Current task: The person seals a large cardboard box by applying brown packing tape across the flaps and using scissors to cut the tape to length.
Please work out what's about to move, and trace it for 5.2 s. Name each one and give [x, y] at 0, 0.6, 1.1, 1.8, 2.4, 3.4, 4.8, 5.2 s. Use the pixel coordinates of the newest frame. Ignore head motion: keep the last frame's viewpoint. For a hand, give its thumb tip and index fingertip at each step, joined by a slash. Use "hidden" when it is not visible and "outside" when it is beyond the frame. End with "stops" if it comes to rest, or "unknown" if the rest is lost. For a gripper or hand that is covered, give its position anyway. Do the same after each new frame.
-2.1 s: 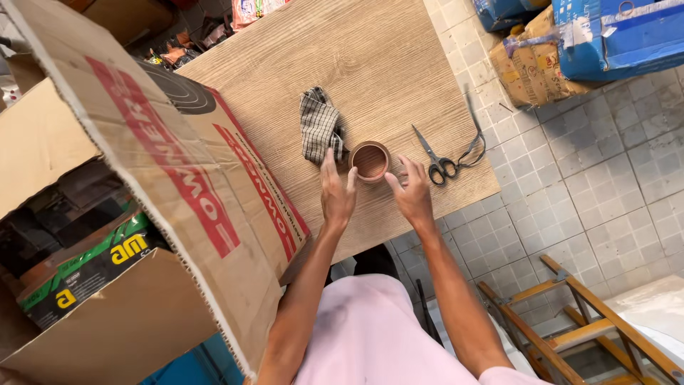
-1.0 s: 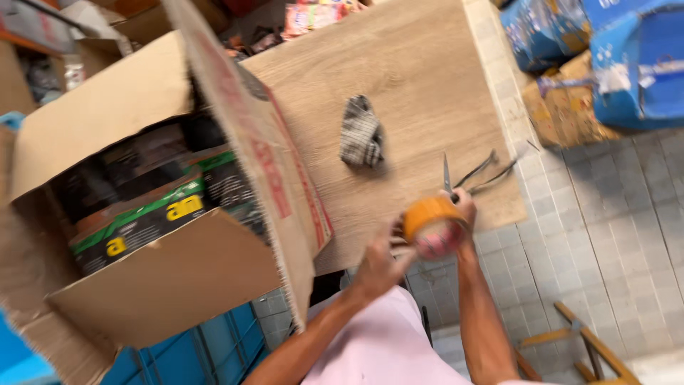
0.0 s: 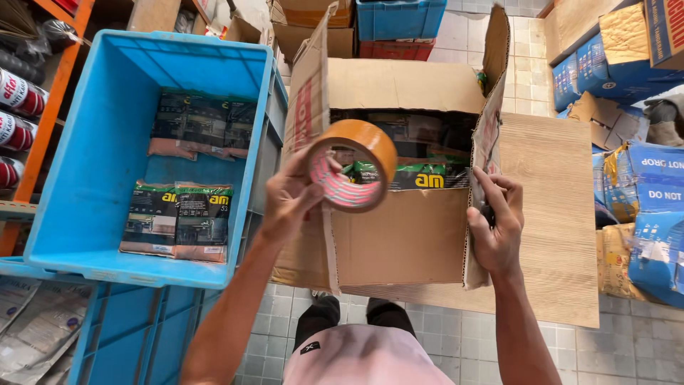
roll of brown packing tape: [352, 166] [378, 170] [352, 156] [368, 161] [394, 142] [383, 139] [403, 160] [412, 160]
black-handled scissors: [484, 203] [455, 175] [422, 174] [387, 193] stops
left hand: [325, 189]/[324, 142] [355, 185]/[352, 151] [332, 176]/[339, 152] [346, 182]/[345, 153] [371, 164]/[363, 130] [350, 159]/[358, 128] [411, 191]/[419, 182] [406, 195]/[412, 196]
right hand: [470, 208]/[481, 169] [464, 175]/[456, 169] [429, 176]/[427, 174] [460, 177]/[477, 151] [443, 186]/[475, 147] [395, 178]/[429, 133] [403, 172]/[392, 168] [397, 176]/[393, 169]

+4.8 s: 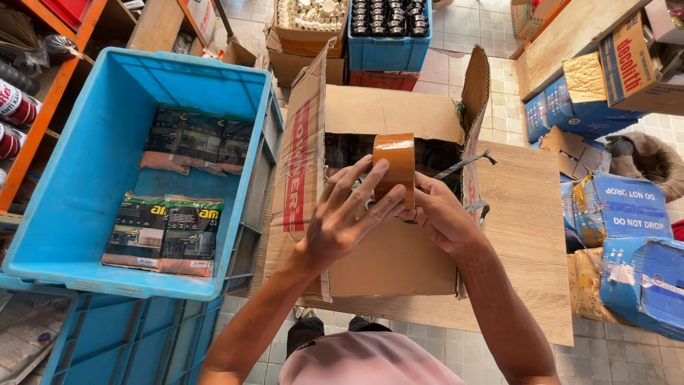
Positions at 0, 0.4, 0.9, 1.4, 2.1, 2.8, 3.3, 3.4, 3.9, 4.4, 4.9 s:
roll of brown packing tape: [393, 173] [401, 173] [388, 173] [390, 168] [369, 170] [358, 176] [367, 182] [366, 184] [354, 173] [352, 169] [355, 167]
left hand: [400, 199]/[407, 189] [396, 201]/[402, 202] [398, 214]/[382, 173] [397, 211]/[390, 187] [386, 210]/[380, 190] [380, 215]/[372, 197] [385, 219]/[379, 203] [382, 220]/[376, 204] [375, 212]/[369, 194] [371, 209]/[366, 193] [375, 206]/[369, 191]
right hand: [393, 184]/[383, 181] [387, 187]/[384, 182] [392, 186]/[383, 186] [405, 205]/[406, 189] [395, 206]/[393, 202] [389, 212]/[385, 209] [398, 209]/[397, 207] [398, 206]/[395, 206] [385, 202]/[383, 202] [380, 200]/[377, 197] [384, 195]/[380, 190]

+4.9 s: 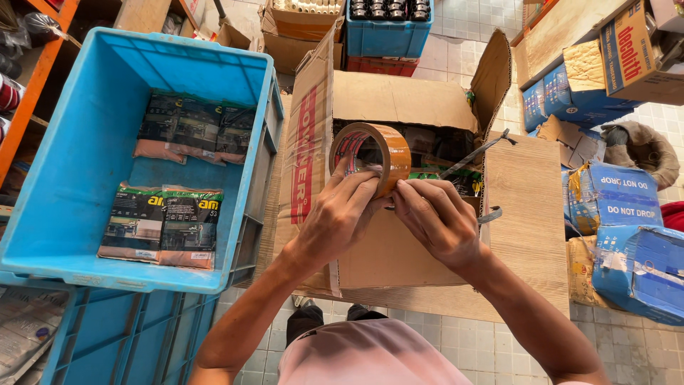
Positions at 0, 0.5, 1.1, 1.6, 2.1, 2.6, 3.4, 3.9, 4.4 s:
roll of brown packing tape: [370, 159] [372, 166] [372, 163] [375, 166] [374, 162] [379, 164] [389, 188] [381, 181] [430, 178]
left hand: [390, 199]/[383, 184] [388, 203]/[385, 189] [382, 204]/[379, 191] [387, 204]/[378, 193] [373, 199]/[365, 191] [375, 202]/[369, 194] [367, 216]/[374, 215] [361, 211]/[369, 204] [354, 195]/[341, 159]
right hand: [401, 189]/[398, 183] [406, 190]/[404, 191] [394, 197]/[403, 179] [418, 185]/[417, 184] [442, 172]/[440, 174] [459, 178]/[430, 171] [512, 136]/[502, 133] [505, 149]/[491, 149] [512, 144]/[499, 143]

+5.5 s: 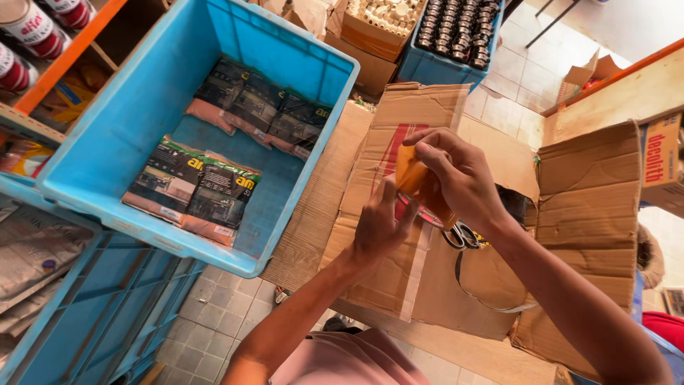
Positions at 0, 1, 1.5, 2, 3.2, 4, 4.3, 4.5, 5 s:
roll of brown packing tape: [427, 198] [391, 189] [391, 186] [396, 185] [393, 188] [393, 183] [396, 181] [399, 181] [423, 184]
large cardboard box with red lettering: [454, 222] [429, 214] [419, 206] [426, 208] [426, 208] [424, 208] [432, 212] [437, 211] [438, 213]
left hand: [415, 203]/[402, 178] [392, 200]/[362, 185] [350, 168]/[349, 142] [341, 152]/[334, 143] [354, 178]/[346, 167] [355, 180]/[328, 162] [362, 185]/[358, 166] [367, 183]/[360, 165] [369, 187]/[359, 164]
right hand: [420, 145]/[417, 154] [338, 130]/[339, 137] [344, 136]/[336, 128] [356, 135]/[363, 125] [368, 167]/[390, 181] [382, 174]/[399, 182] [375, 167]/[399, 182] [381, 169]/[405, 185] [402, 171]/[425, 184]

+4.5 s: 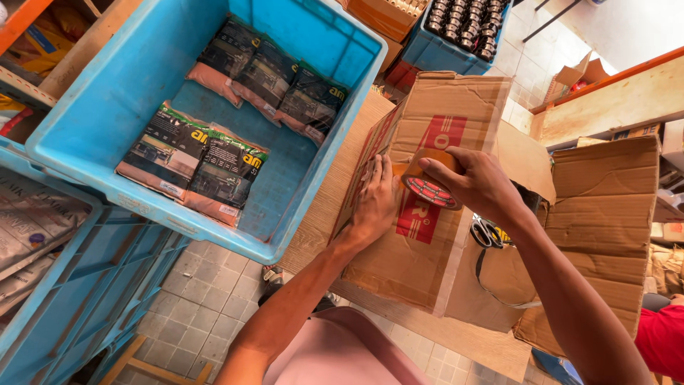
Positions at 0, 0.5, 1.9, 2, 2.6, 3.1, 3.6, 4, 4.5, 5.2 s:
roll of brown packing tape: [434, 178] [460, 183] [523, 217] [528, 215] [597, 228] [641, 245] outside outside outside outside
black-handled scissors: [483, 229] [483, 229] [483, 229] [483, 229] [483, 229] [483, 229] [483, 229] [483, 229] [511, 252] [549, 289]
large cardboard box with red lettering: [472, 212] [472, 213] [480, 217] [481, 216] [481, 218] [482, 219] [493, 226] [515, 233] stops
left hand: [397, 176]/[387, 155] [398, 180]/[388, 154] [442, 181]/[436, 148] [452, 180]/[443, 147] [475, 181]/[458, 144] [471, 191]/[454, 156] [484, 197]/[459, 160] [505, 268]/[519, 250] [495, 277]/[511, 278] [528, 309]/[538, 319]
right hand: [425, 165]/[445, 183] [446, 170]/[467, 184] [504, 194]/[518, 214] [509, 196]/[523, 217] [582, 214]/[612, 236] [626, 225]/[665, 255] outside outside [683, 250]/outside [680, 262]/outside

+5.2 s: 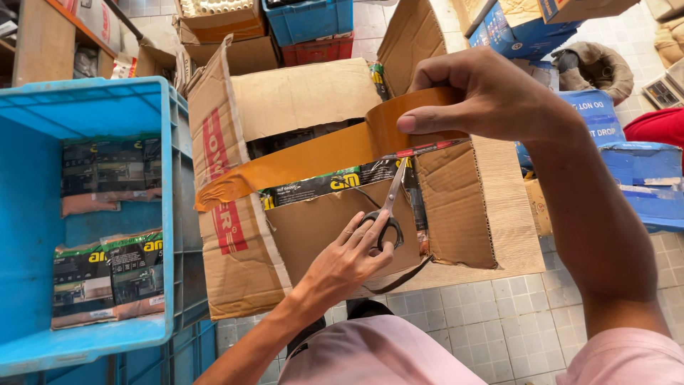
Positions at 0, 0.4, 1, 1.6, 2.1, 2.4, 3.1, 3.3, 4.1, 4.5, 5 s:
roll of brown packing tape: [419, 124] [417, 125] [416, 131] [413, 131] [418, 116] [419, 136] [416, 153] [423, 151] [439, 151] [428, 158] [428, 161]
black-handled scissors: [387, 210] [428, 255] [453, 221] [532, 210] [409, 209] [383, 217] [375, 223] stops
left hand: [374, 244]/[385, 249] [430, 292]/[439, 286] [455, 261]/[455, 257] [548, 234]/[533, 237] [404, 249]/[440, 226] [360, 251]/[402, 224] [344, 240]/[384, 213] [356, 253]/[387, 217] [362, 257]/[384, 216] [361, 253]/[384, 215] [367, 239]/[380, 199]
right hand: [403, 125]/[432, 121] [398, 133]/[429, 121] [396, 142]/[439, 127] [398, 148]/[437, 124] [432, 144]/[412, 90] [435, 160]/[416, 110] [429, 174]/[411, 129] [434, 174]/[418, 129] [435, 173]/[418, 138] [417, 174]/[405, 148] [412, 176]/[402, 144]

